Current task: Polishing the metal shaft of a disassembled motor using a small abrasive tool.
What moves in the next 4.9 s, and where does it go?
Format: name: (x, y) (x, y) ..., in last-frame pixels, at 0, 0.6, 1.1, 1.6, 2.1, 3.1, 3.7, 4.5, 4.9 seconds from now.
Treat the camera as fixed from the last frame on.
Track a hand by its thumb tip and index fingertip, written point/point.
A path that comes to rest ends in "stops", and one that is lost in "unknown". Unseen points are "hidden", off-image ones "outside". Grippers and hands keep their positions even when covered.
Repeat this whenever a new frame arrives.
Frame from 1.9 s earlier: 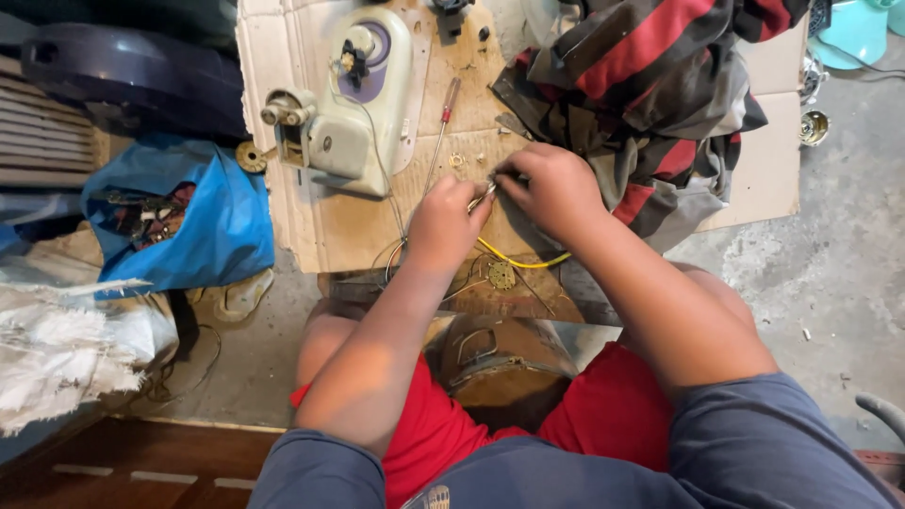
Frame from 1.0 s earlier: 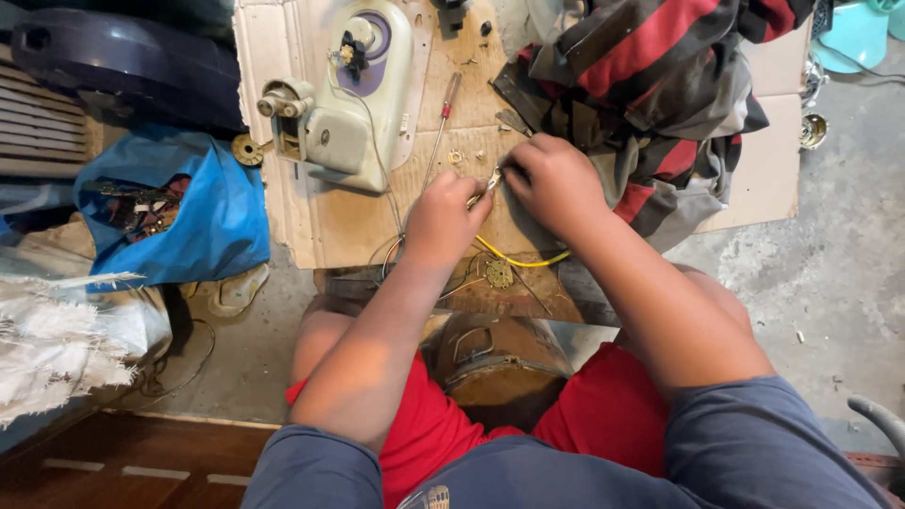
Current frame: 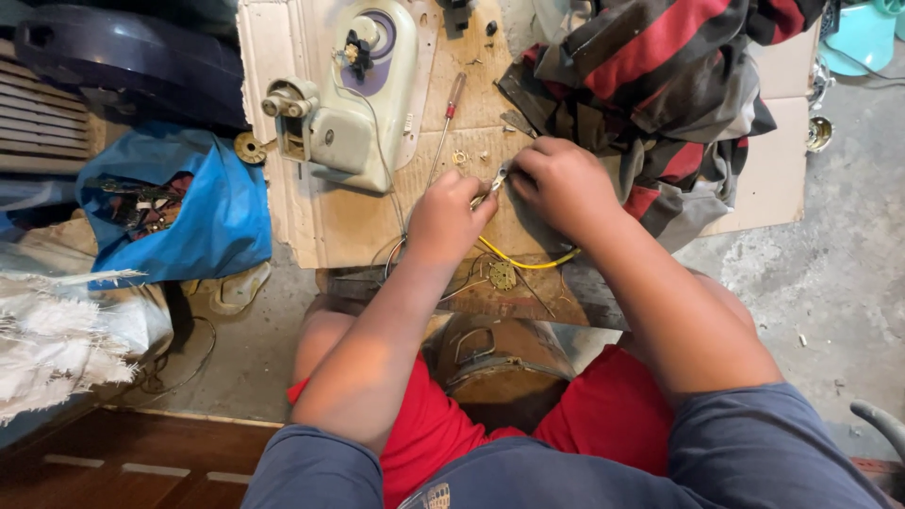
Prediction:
right hand: (517, 177)/(525, 171) (518, 174)/(524, 167) (503, 182)/(511, 172) stops

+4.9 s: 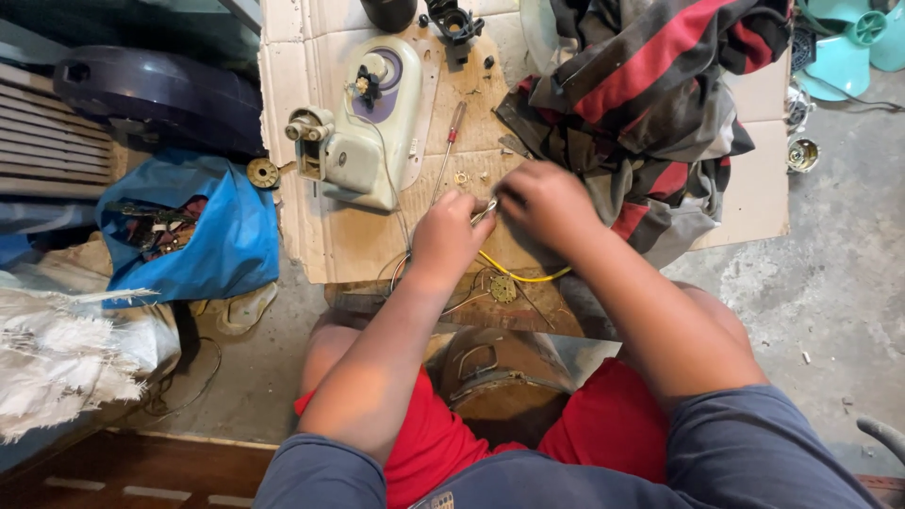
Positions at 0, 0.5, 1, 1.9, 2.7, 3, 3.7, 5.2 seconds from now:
small silver metal shaft-like tool: (485, 211) (484, 212) (488, 207) (492, 203) (498, 176) (486, 206) (501, 228) (497, 235)
left hand: (492, 220)/(483, 212) (492, 220)/(482, 212) (493, 219)/(484, 209) (495, 209)/(489, 201) (507, 193)/(488, 194) (495, 193)/(479, 184) (508, 236)/(496, 226) (510, 240)/(492, 234)
right hand: (505, 199)/(509, 190) (506, 199)/(510, 191) (510, 193)/(516, 185) (530, 194)/(535, 186) (532, 176)/(532, 165) (527, 174)/(534, 166) (522, 217)/(529, 214) (519, 217)/(527, 211)

